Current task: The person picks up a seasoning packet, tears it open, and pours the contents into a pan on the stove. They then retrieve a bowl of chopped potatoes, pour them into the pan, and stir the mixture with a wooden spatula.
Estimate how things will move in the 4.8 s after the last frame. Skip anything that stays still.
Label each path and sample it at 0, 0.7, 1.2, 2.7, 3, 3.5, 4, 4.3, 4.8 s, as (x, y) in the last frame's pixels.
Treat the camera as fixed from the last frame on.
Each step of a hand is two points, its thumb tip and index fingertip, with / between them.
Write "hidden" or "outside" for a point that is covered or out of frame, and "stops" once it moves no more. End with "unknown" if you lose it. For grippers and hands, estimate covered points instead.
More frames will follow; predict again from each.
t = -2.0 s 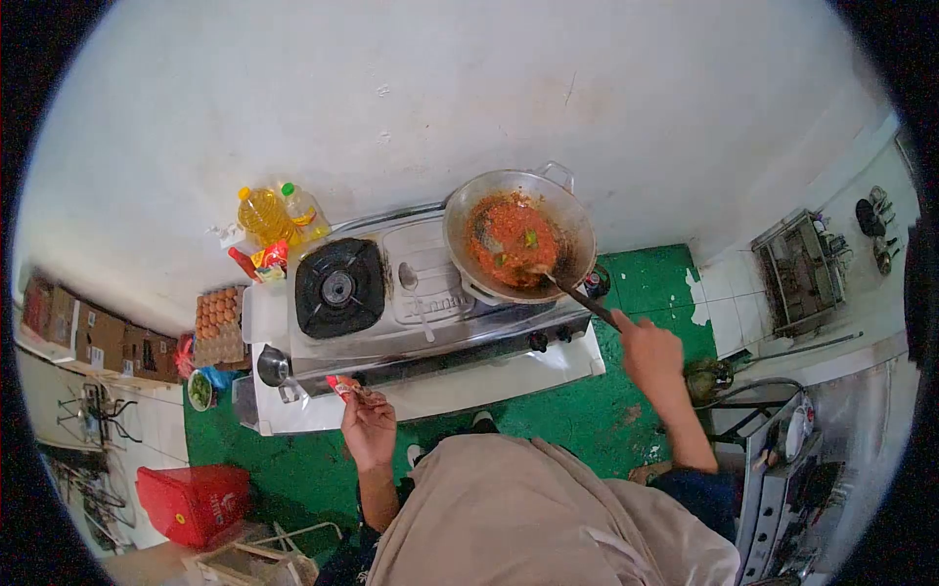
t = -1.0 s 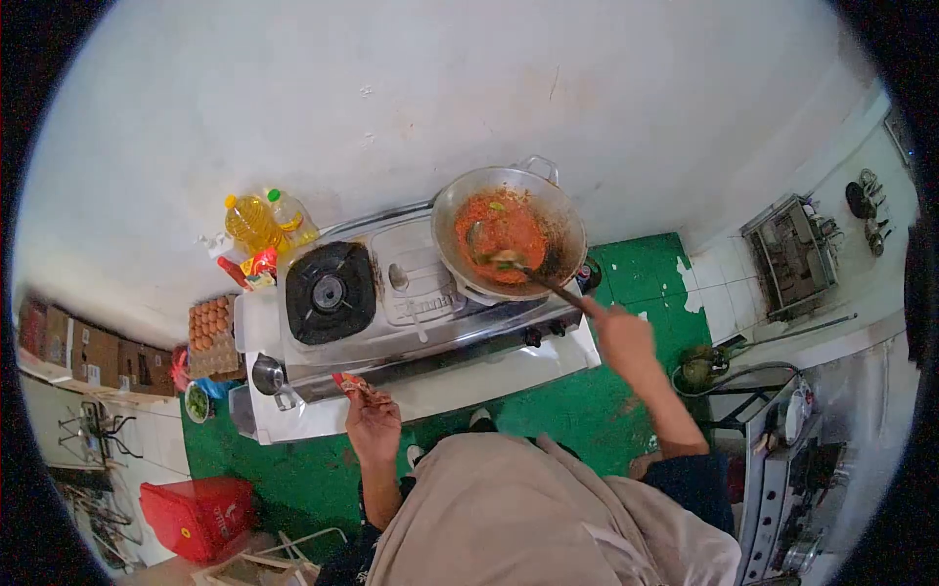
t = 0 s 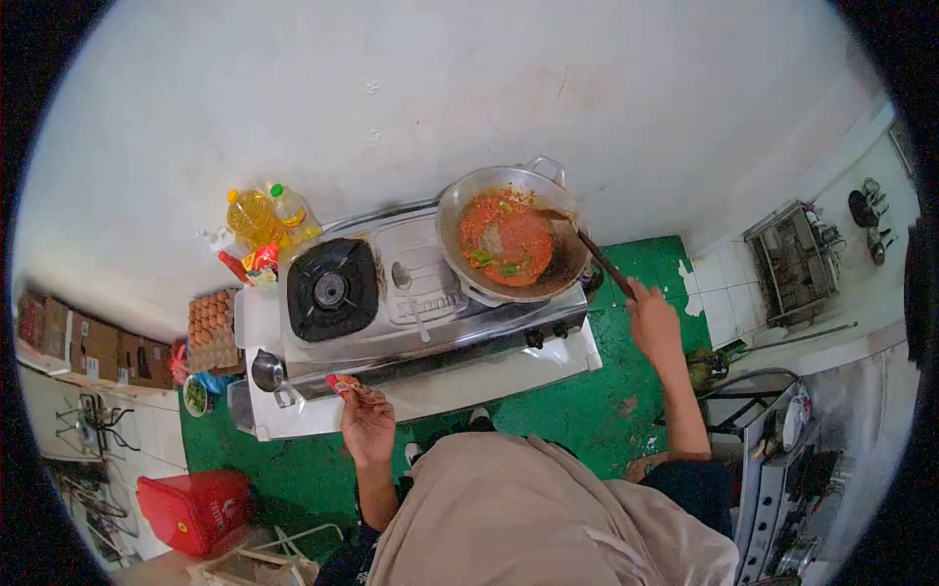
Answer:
long-handled wooden spatula: (591, 246) (532, 216) (545, 212) (539, 282) (555, 250) (568, 267) (568, 258) (565, 289) (562, 262)
right hand: (628, 304)/(629, 281) (584, 240)/(582, 232) (604, 257)/(587, 229) (587, 320)/(580, 297) (591, 290)/(584, 267) (615, 311)/(606, 286) (608, 313)/(596, 281) (613, 329)/(598, 299) (608, 307)/(598, 281)

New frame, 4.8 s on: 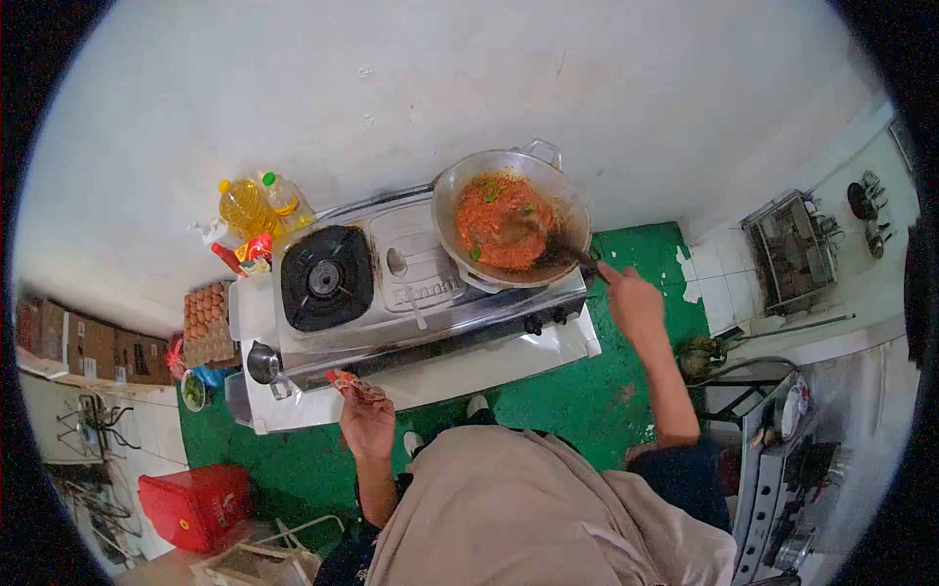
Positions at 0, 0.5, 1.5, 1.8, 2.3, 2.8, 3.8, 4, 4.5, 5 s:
long-handled wooden spatula: (562, 248) (554, 229) (561, 255) (552, 279) (522, 227) (557, 256) (548, 222) (539, 257) (543, 232) (573, 284)
small red seasoning packet: (348, 381) (354, 375) (348, 374) (335, 387) (330, 399) (325, 396) (334, 387) stops
left hand: (347, 390)/(354, 384) (352, 382)/(360, 376) (344, 382)/(352, 377) (333, 393)/(339, 387) (330, 407)/(334, 401) (326, 404)/(330, 399) (333, 394)/(339, 389) stops
right hand: (609, 293)/(599, 267) (597, 285)/(586, 257) (610, 298)/(600, 269) (611, 317)/(600, 291) (564, 278)/(556, 251) (603, 303)/(594, 276) (586, 274)/(576, 245) (589, 306)/(575, 276) (585, 284)/(576, 260) (629, 325)/(619, 299)

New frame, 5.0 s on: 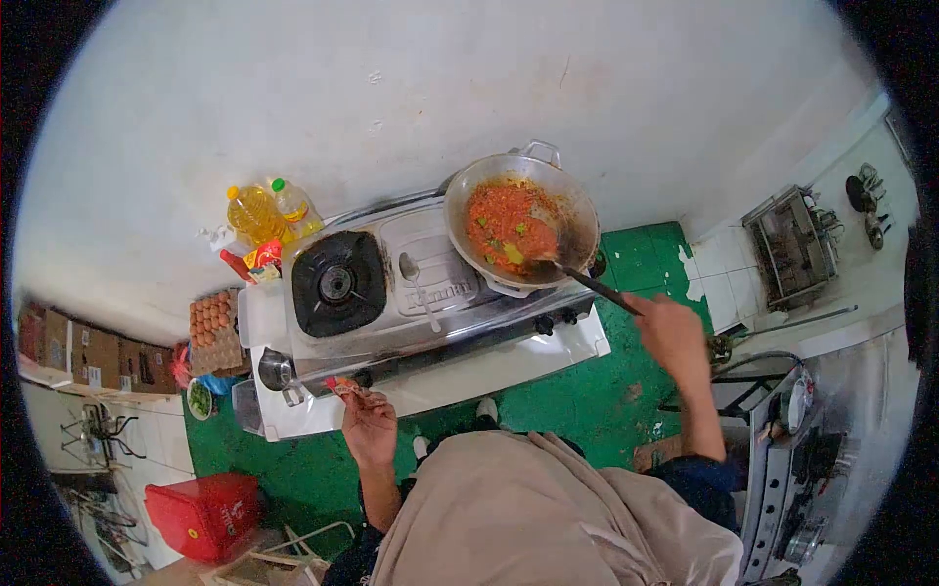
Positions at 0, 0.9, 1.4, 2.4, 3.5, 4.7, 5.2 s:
long-handled wooden spatula: (585, 281) (554, 278) (572, 209) (542, 255) (573, 236) (553, 256) (575, 268)
right hand: (641, 320)/(630, 295) (611, 321)/(602, 295) (596, 256)/(597, 234) (586, 300)/(576, 275) (611, 288)/(603, 261) (591, 295)/(588, 272) (358, 378)/(360, 368)

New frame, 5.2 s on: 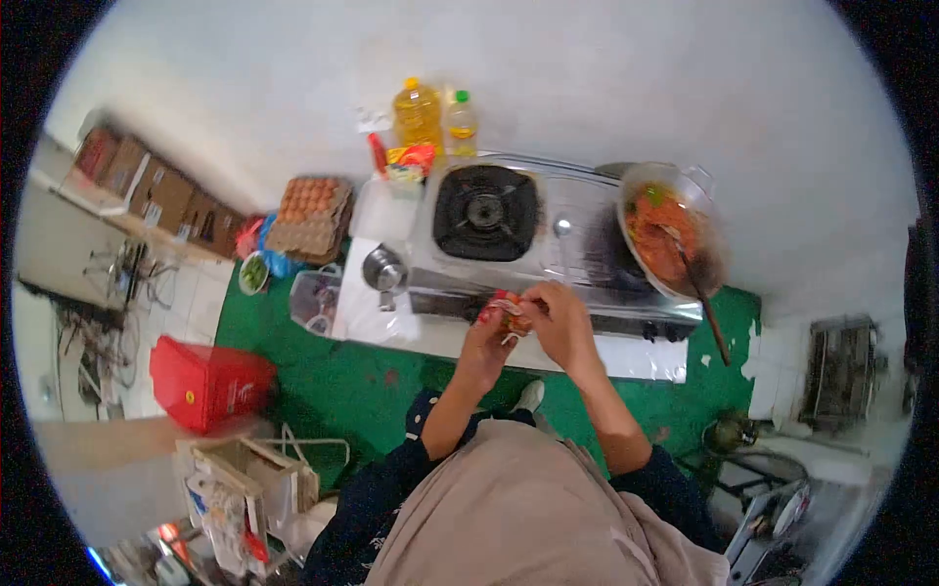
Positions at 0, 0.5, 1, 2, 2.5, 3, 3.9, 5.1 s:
small red seasoning packet: (505, 312) (397, 312) (394, 194) (410, 198) stops
large stainless steel bowl: hidden hidden hidden hidden hidden (571, 347) (589, 375) (721, 476)
left hand: (494, 313)/(504, 305) (379, 314)/(390, 306) (334, 231)/(339, 230) (400, 392)/(400, 387) (556, 450)/(556, 441) (524, 408)/(526, 402) (581, 375)/(588, 360) (666, 528)/(667, 511)
right hand: (524, 307)/(528, 299) (401, 295)/(400, 288) (400, 182)/(402, 180) (514, 469)/(519, 458) (589, 489)/(590, 484) (569, 434)/(568, 430) (579, 389)/(581, 385) (800, 488)/(786, 470)

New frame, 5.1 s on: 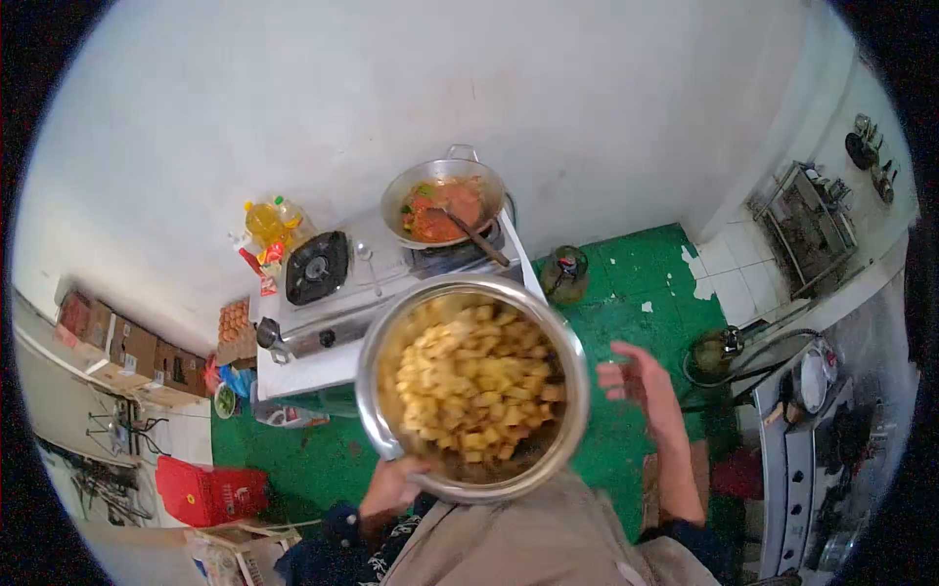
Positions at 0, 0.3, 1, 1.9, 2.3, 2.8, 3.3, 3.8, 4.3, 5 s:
long-handled wooden spatula: (469, 233) (455, 221) (496, 186) (481, 199) (443, 209) (417, 186) (434, 190) (433, 177) (422, 187) (412, 213)
large stainless steel bowl: (472, 387) (340, 300) (326, 196) (333, 192) (334, 190) (348, 188) (373, 184) (381, 177) (384, 166) (382, 162)
left hand: (424, 455)/(424, 437) (314, 363)/(313, 366) (303, 238)/(306, 234) (313, 232)/(313, 223) (315, 233)/(316, 225) (320, 223)/(307, 204) (348, 201)/(328, 172) (351, 200)/(332, 164) (346, 198)/(332, 163) (343, 197)/(328, 161)
right hand: (635, 358)/(608, 349) (470, 255)/(473, 234) (505, 182)/(508, 185) (500, 215)/(489, 198) (471, 226)/(461, 209) (445, 217)/(434, 193) (460, 211)/(452, 189) (453, 207)/(447, 186) (445, 218)/(438, 194) (453, 230)/(438, 211)

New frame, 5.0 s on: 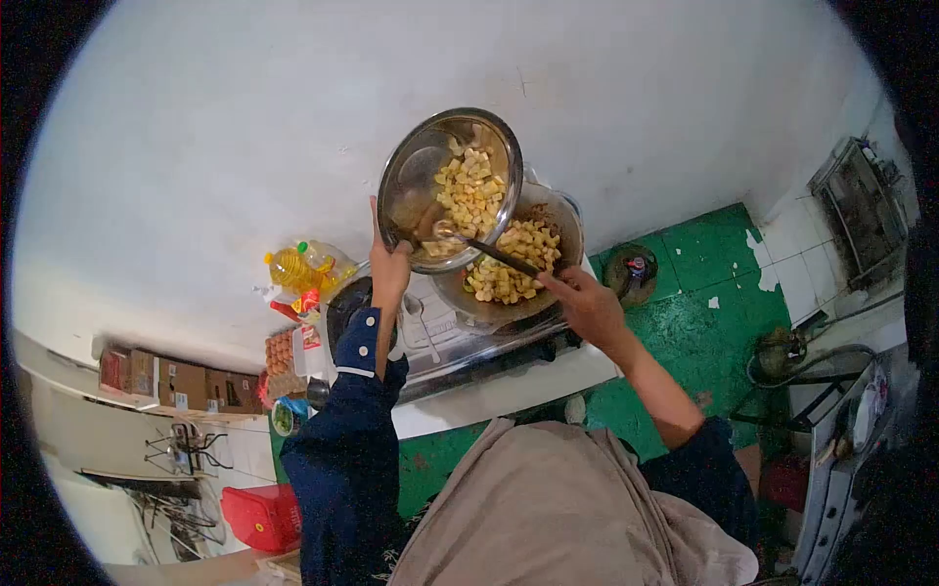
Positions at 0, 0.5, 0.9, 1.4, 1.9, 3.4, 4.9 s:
long-handled wooden spatula: (496, 253) (516, 225) (512, 234) (511, 230) (520, 232) (525, 261) hidden
large stainless steel bowl: (449, 190) (447, 182) (445, 184) (443, 179) (434, 175) (336, 320) (860, 242)
left hand: (404, 247)/(375, 200) (411, 232)/(374, 191) (407, 236)/(372, 196) (406, 238)/(370, 191) (404, 236)/(361, 192) (339, 399)/(331, 390) (846, 218)/(841, 222)
right hand: (563, 293)/(545, 271) (562, 274)/(552, 247) (566, 283)/(555, 257) (568, 285)/(553, 257) (585, 296)/(567, 268) (566, 306)/(556, 281) (870, 270)/(871, 273)

